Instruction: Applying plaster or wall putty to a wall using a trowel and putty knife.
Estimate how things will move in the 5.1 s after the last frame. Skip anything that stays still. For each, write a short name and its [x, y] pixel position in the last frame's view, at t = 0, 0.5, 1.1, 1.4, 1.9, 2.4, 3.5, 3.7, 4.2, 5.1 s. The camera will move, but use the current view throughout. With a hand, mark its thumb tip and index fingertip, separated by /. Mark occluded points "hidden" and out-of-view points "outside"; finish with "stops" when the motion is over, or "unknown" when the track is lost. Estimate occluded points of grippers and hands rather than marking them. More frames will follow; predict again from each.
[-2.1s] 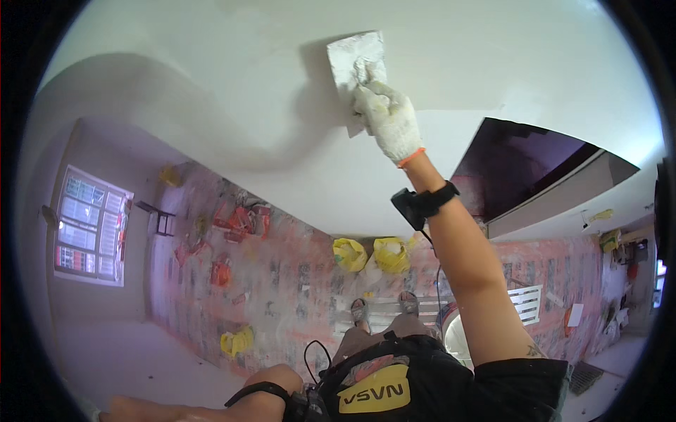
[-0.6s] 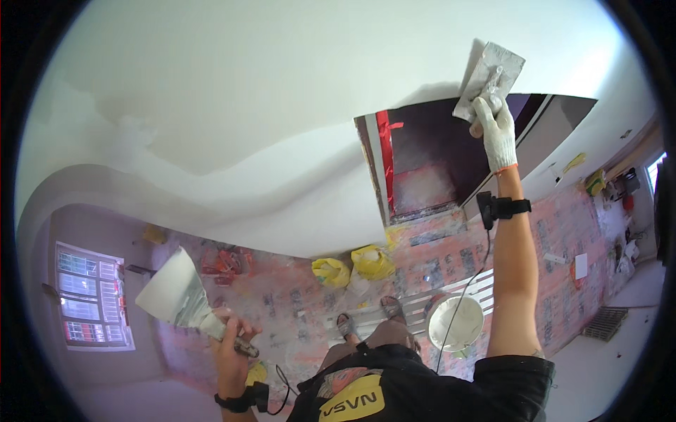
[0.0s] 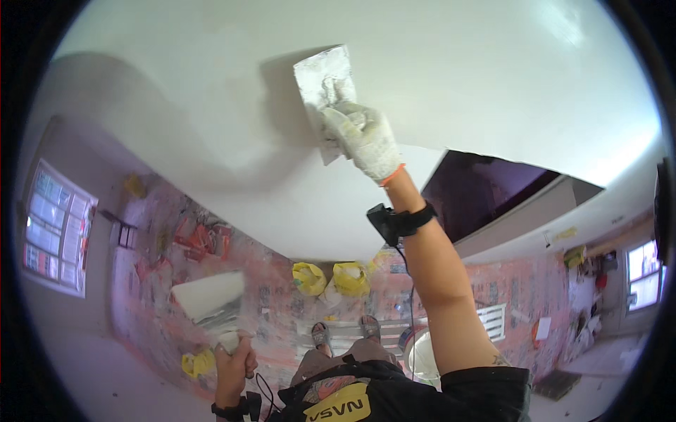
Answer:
rectangular plastering trowel: [328, 99] [220, 172] [354, 241] [382, 252] [421, 180] [313, 147] [477, 177] [451, 171] [298, 142] [421, 176]
wide putty knife: [218, 314] [235, 309] [319, 268] [367, 249] [268, 260] [203, 347] [253, 303] [262, 304] [240, 336] [267, 316]
left hand: [243, 339]/[243, 337] [249, 339]/[244, 340] [323, 311]/[314, 290] [334, 258]/[334, 239] [268, 285]/[262, 272] [216, 366]/[214, 364] [262, 329]/[259, 328] [272, 333]/[270, 331] [252, 353]/[254, 350] [272, 339]/[274, 337]
right hand: [326, 113]/[323, 119] [235, 167]/[238, 156] [354, 240]/[351, 228] [388, 246]/[375, 242] [433, 190]/[430, 196] [307, 165]/[307, 169] [456, 188]/[455, 185] [456, 181]/[451, 194] [300, 158]/[299, 162] [419, 191]/[423, 203]

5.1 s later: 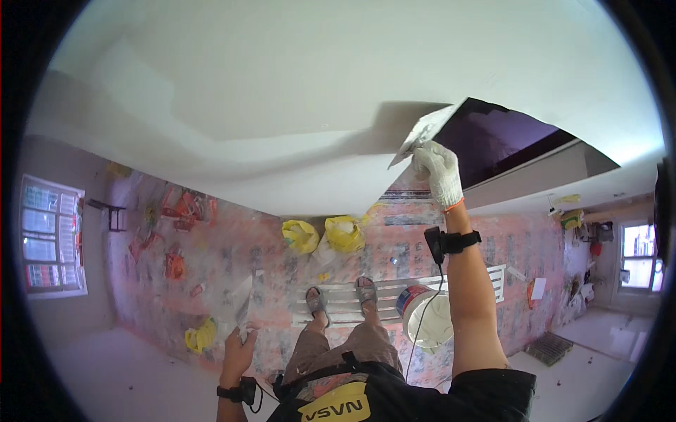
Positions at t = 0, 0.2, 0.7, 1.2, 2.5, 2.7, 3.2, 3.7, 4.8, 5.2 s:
rectangular plastering trowel: [423, 133] [381, 128] [188, 142] [241, 141] [246, 161] [237, 154] [207, 152] [343, 170] [223, 143] [402, 138]
wide putty knife: [244, 306] [242, 311] [200, 357] [204, 351] [232, 366] [224, 359] [243, 295] [307, 282] [184, 339] [218, 309]
left hand: [252, 332]/[254, 328] [251, 335]/[253, 332] [218, 371]/[221, 369] [220, 364]/[222, 363] [245, 371]/[251, 373] [238, 366]/[243, 369] [249, 329]/[245, 321] [312, 330]/[309, 313] [210, 359]/[206, 366] [245, 337]/[234, 344]
right hand: [420, 152]/[425, 168] [375, 148]/[378, 163] [187, 162]/[194, 158] [226, 176]/[230, 164] [245, 190]/[243, 185] [239, 183]/[238, 177] [233, 166]/[226, 156] [351, 186]/[339, 168] [212, 176]/[221, 167] [374, 168]/[383, 155]

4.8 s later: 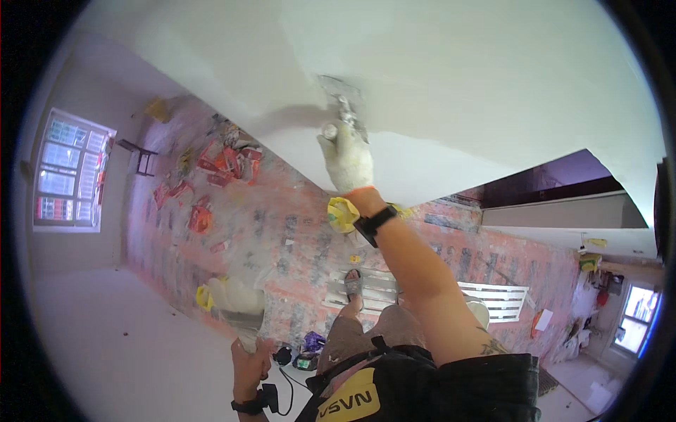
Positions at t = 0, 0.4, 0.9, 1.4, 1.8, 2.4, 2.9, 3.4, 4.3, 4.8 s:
rectangular plastering trowel: [344, 107] [516, 157] [541, 169] [478, 114] [287, 80] [408, 176] [464, 257] [530, 193] [408, 101] hidden
wide putty knife: [242, 315] [309, 290] [381, 294] [315, 300] [259, 314] [291, 233] [352, 226] [394, 289] [168, 216] [175, 269]
left hand: [271, 341]/[263, 348] [334, 324]/[318, 331] [395, 332]/[379, 341] [336, 333]/[322, 341] [285, 340]/[274, 351] [306, 276]/[291, 265] [295, 258]/[298, 229] [376, 350]/[366, 309] [236, 282]/[228, 265] [217, 307]/[206, 300]
right hand: [323, 138]/[335, 131] [488, 176]/[497, 167] [538, 184]/[533, 191] [469, 135]/[462, 142] [283, 101]/[288, 99] [420, 167]/[409, 159] [499, 208]/[458, 192] [544, 207]/[494, 161] [437, 103]/[404, 104] unknown

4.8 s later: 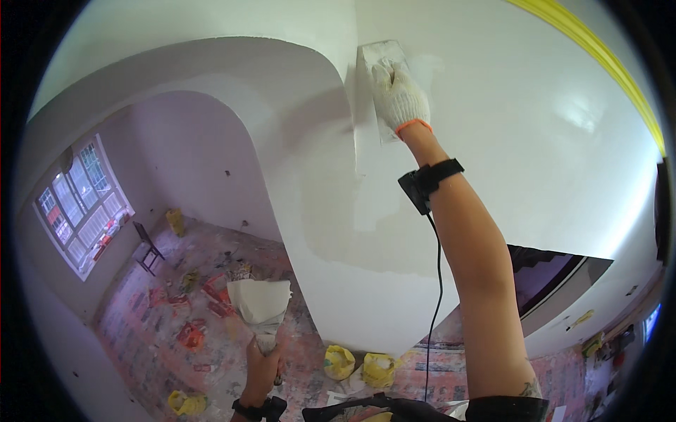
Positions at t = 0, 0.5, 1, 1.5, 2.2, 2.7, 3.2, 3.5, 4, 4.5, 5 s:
rectangular plastering trowel: [383, 87] [375, 130] [372, 219] [384, 77] [370, 196] [367, 250] [382, 265] [396, 292] [369, 187] [353, 211] [356, 244]
wide putty knife: [262, 311] [264, 322] [262, 339] [276, 327] [281, 349] [274, 364] [334, 333] [358, 305] [319, 312] [292, 341] [292, 353]
left hand: [286, 343]/[275, 340] [287, 354]/[277, 352] [286, 368]/[275, 368] [300, 360]/[290, 358] [304, 375]/[293, 377] [301, 388]/[293, 390] [342, 365]/[334, 366] [360, 345]/[355, 338] [334, 343]/[329, 345] [312, 368]/[304, 376] [312, 382]/[305, 389]
right hand: [380, 69]/[391, 66] [363, 137]/[372, 149] [364, 231]/[378, 210] [376, 49]/[383, 58] [356, 214]/[364, 223] [356, 264]/[364, 252] [398, 269]/[395, 261] [401, 285]/[389, 271] [384, 181]/[381, 176] [368, 216]/[364, 210] [365, 240]/[363, 236]

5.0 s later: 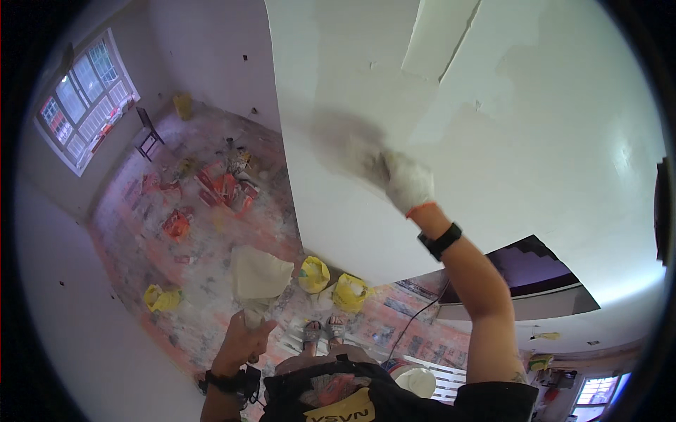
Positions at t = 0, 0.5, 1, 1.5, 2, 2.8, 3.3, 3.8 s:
rectangular plastering trowel: [371, 166] [372, 90] [387, 196] [487, 36] outside [397, 140] [378, 197] [420, 243]
wide putty knife: [259, 284] [266, 285] [257, 291] [281, 269] [268, 271] [263, 297] [266, 302] [345, 281]
left hand: [274, 324]/[264, 331] [279, 326]/[271, 326] [269, 327]/[258, 335] [287, 309]/[280, 310] [277, 313]/[269, 318] [274, 334]/[263, 338] [276, 342]/[265, 345] [332, 325]/[328, 313]
right hand: [384, 165]/[383, 158] [396, 103]/[391, 92] [379, 193]/[379, 193] [524, 32]/[500, 54] outside [376, 156]/[387, 148] [362, 211]/[367, 211] [429, 246]/[425, 228]

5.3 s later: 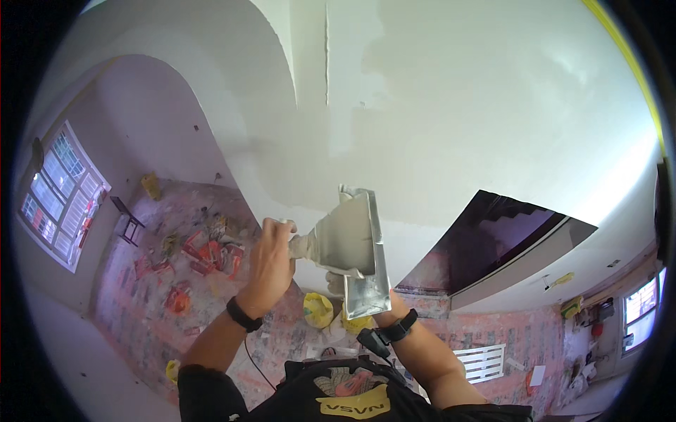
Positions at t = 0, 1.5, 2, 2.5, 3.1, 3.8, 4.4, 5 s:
rectangular plastering trowel: [365, 256] [339, 23] [347, 170] [356, 202] outside [327, 27] [350, 162] [383, 170]
wide putty knife: [336, 239] [287, 279] [301, 285] [345, 237] [301, 250] [309, 260] [304, 283] [349, 245]
left hand: [288, 247]/[292, 226] [290, 297]/[289, 297] [306, 308]/[299, 303] [344, 288]/[334, 284] [317, 291]/[311, 291] [320, 297]/[312, 294] [321, 314]/[311, 314] [350, 287]/[343, 287]
right hand: [360, 247]/[337, 249] [355, 21]/[348, 11] [365, 169]/[356, 159] [384, 201]/[372, 181] outside [345, 17]/[339, 11] [359, 168]/[351, 163] [384, 174]/[378, 162]

